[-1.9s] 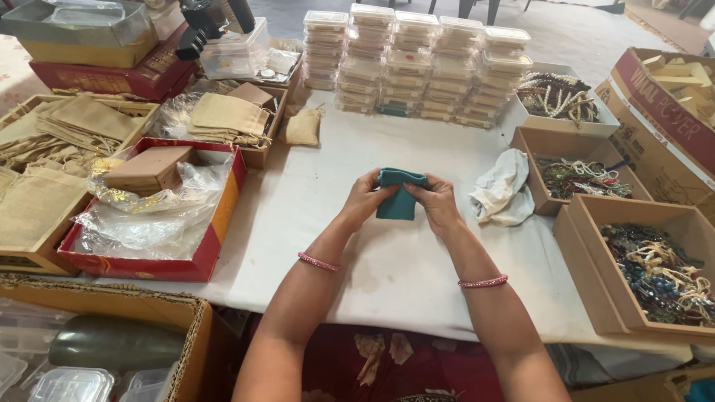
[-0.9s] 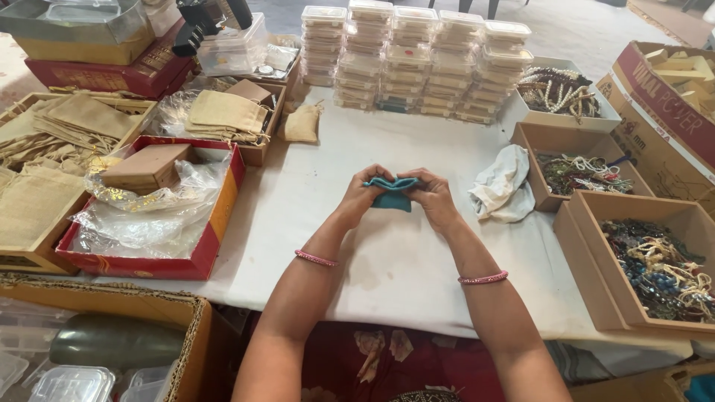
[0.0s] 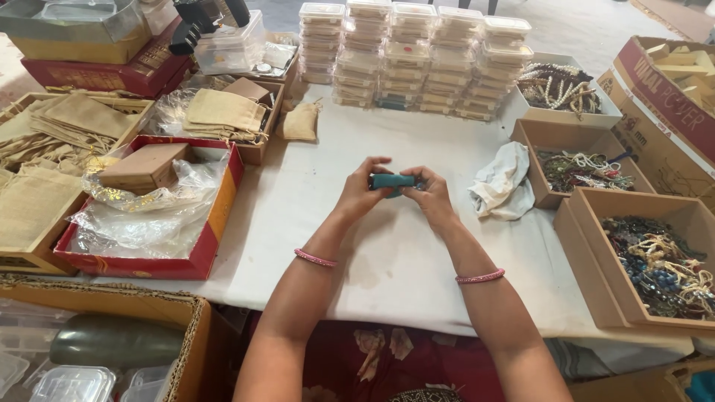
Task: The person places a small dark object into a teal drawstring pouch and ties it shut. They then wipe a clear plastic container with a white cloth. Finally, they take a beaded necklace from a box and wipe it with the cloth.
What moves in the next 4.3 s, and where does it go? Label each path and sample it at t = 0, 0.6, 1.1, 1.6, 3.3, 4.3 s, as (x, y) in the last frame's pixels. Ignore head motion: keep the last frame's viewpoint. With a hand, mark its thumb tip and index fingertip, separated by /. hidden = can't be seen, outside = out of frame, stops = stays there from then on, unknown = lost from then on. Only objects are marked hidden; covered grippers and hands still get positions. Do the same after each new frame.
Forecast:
teal drawstring pouch: (393, 182) (392, 184) (324, 170) (290, 175) (282, 181) (282, 181)
white cloth: (503, 183) (503, 183) (503, 183) (408, 173) (415, 187) (438, 173)
left hand: (393, 187)/(389, 163) (391, 188)/(388, 177) (316, 165)/(313, 153) (319, 183)/(308, 174) outside (375, 170)/(370, 174)
right hand: (401, 189)/(401, 174) (400, 186)/(400, 176) (455, 182)/(469, 158) (409, 183)/(403, 170) (381, 208)/(386, 183) (443, 174)/(446, 165)

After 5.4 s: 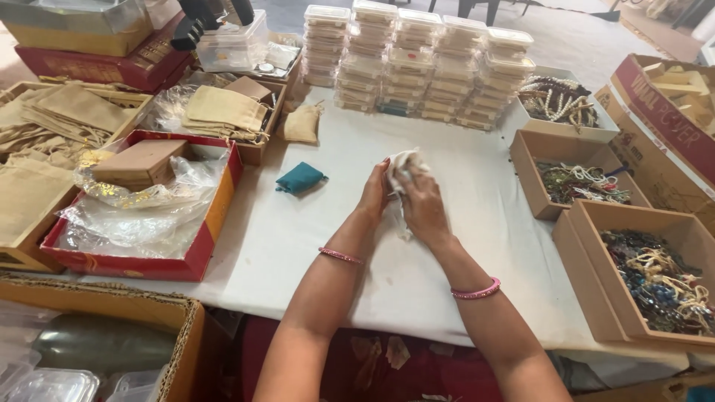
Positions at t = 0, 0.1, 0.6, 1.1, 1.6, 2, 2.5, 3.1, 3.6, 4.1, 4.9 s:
white cloth: (406, 179) (397, 183) (416, 183) (407, 174) (424, 215) (412, 199) (405, 181) (396, 200) (413, 185) (414, 182) (414, 173)
clear plastic container with red dot: (398, 194) (393, 192) (402, 193) (400, 183) (422, 175) (398, 173) (395, 185) (399, 174) (401, 183) (403, 185) (399, 193)
left hand: (385, 160)/(406, 161) (380, 160)/(403, 161) (385, 159)/(409, 163) (394, 159)/(414, 160) (424, 182)/(418, 153) (383, 153)/(398, 147) (384, 156)/(406, 168) (385, 157)/(403, 161) (390, 156)/(409, 162) (388, 156)/(412, 161) (381, 154)/(407, 161)
right hand: (404, 193)/(396, 171) (400, 201)/(385, 184) (423, 187)/(417, 181) (411, 185)/(405, 166) (422, 180)/(412, 168) (419, 177)/(417, 169) (402, 192)/(397, 173) (390, 204)/(390, 188) (413, 181)/(417, 162) (420, 181)/(416, 161) (416, 186)/(410, 177)

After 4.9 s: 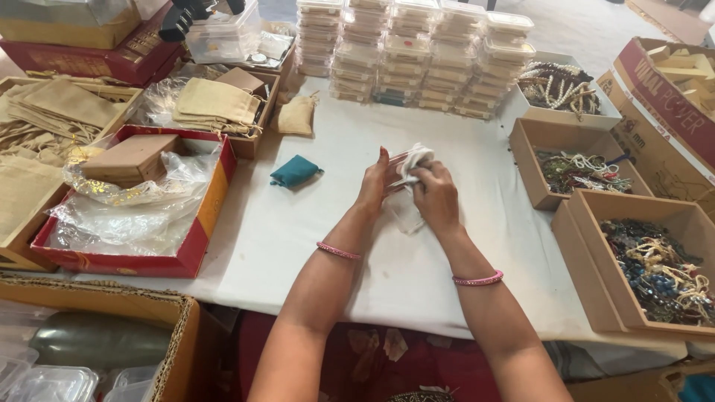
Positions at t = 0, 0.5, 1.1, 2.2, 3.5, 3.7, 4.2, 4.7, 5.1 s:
white cloth: (416, 168) (402, 175) (414, 207) (470, 156) (435, 144) (408, 152) (440, 142) (394, 160) (397, 163)
clear plastic container with red dot: (401, 188) (398, 169) (415, 163) (439, 162) (411, 164) (400, 168) (412, 162) (383, 155) (386, 149)
left hand: (382, 148)/(410, 155) (392, 149)/(404, 144) (417, 165)/(415, 141) (412, 157)/(394, 137) (417, 186)/(416, 136) (412, 187)/(416, 141) (419, 179)/(420, 138) (365, 143)/(392, 136) (383, 147)/(399, 141)
right hand: (418, 181)/(412, 171) (402, 187)/(395, 170) (414, 171)/(405, 170) (471, 155)/(465, 161) (432, 168)/(428, 149) (413, 178)/(401, 166) (435, 165)/(430, 148) (405, 183)/(392, 178) (398, 187)/(387, 179)

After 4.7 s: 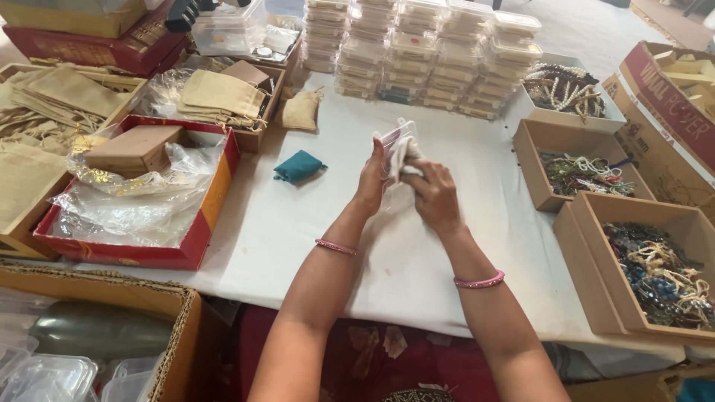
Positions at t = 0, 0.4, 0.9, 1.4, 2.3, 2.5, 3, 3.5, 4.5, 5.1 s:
white cloth: (403, 157) (406, 161) (436, 154) (406, 175) (429, 151) (429, 148) (447, 149) (430, 178) (414, 193) (413, 183)
clear plastic container with red dot: (392, 152) (395, 146) (414, 160) (404, 149) (413, 168) (410, 168) (417, 165) (406, 153) (394, 151) (389, 146)
left hand: (374, 139)/(401, 133) (392, 144)/(408, 139) (409, 157)/(422, 141) (388, 147)/(411, 140) (432, 189)/(429, 169) (427, 193)/(430, 161) (410, 186)/(424, 162) (408, 171)/(415, 148) (405, 153)/(407, 142) (405, 153)/(409, 145)
right hand: (413, 181)/(400, 176) (407, 185)/(395, 176) (440, 172)/(438, 148) (405, 193)/(399, 181) (425, 177)/(422, 158) (426, 176)/(420, 158) (443, 167)/(437, 151) (433, 175)/(429, 156) (411, 191)/(403, 179) (415, 186)/(407, 169)

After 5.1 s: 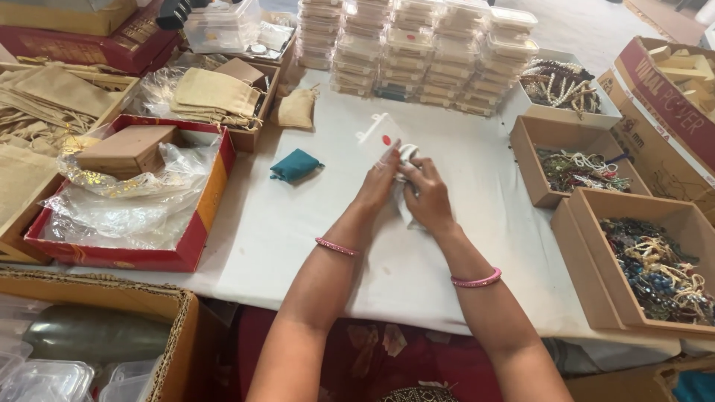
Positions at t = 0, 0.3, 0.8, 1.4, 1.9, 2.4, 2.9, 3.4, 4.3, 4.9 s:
white cloth: (407, 179) (389, 168) (429, 163) (423, 174) (408, 190) (426, 159) (442, 170) (410, 168) (405, 179) (408, 155)
clear plastic container with red dot: (382, 143) (372, 142) (394, 147) (400, 144) (385, 136) (417, 143) (429, 143) (409, 156) (403, 146) (395, 139)
left hand: (398, 150)/(402, 141) (356, 136)/(383, 130) (389, 143)/(406, 135) (397, 150)/(408, 134) (400, 147)/(386, 119) (420, 162)/(411, 134) (422, 168)/(387, 131) (392, 146)/(415, 148) (359, 138)/(397, 134) (388, 140)/(408, 136)
right hand: (409, 182)/(400, 165) (397, 193)/(385, 183) (424, 168)/(426, 146) (432, 156)/(439, 132) (407, 172)/(397, 157) (428, 166)/(428, 137) (434, 157)/(440, 156) (401, 175)/(410, 144) (415, 189)/(410, 182) (401, 177)/(398, 160)

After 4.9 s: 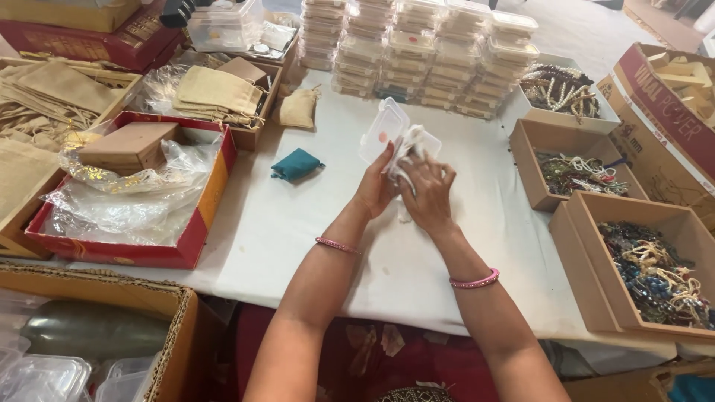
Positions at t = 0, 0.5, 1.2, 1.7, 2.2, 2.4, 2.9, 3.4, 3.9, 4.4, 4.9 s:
teal drawstring pouch: (296, 164) (296, 164) (296, 164) (280, 172) (400, 168) (410, 187) (408, 192) (407, 204) stops
white cloth: (409, 156) (422, 196) (511, 158) (505, 180) stops
clear plastic container with red dot: (397, 140) (426, 144) (409, 198) (409, 198) (409, 198) (409, 198) (409, 198) (409, 198) (419, 203) (423, 207) (417, 210)
left hand: (389, 141)/(409, 137) (419, 160)/(430, 148) (390, 156)/(373, 144) (316, 168)/(304, 154) (392, 175)/(404, 151) (401, 188)/(405, 173) (405, 198)/(405, 180) (400, 202)/(402, 199) (399, 210)/(408, 184) (419, 210)/(411, 182) (417, 230)/(412, 166)
right hand: (401, 178)/(399, 161) (433, 166)/(437, 146) (459, 174)/(487, 151) (423, 175)/(434, 153) (404, 188)/(420, 153) (414, 192)/(415, 178) (415, 202)/(417, 189) (418, 203)/(416, 203) (431, 171)/(439, 158) (445, 165)/(423, 178) (417, 181)/(417, 182)

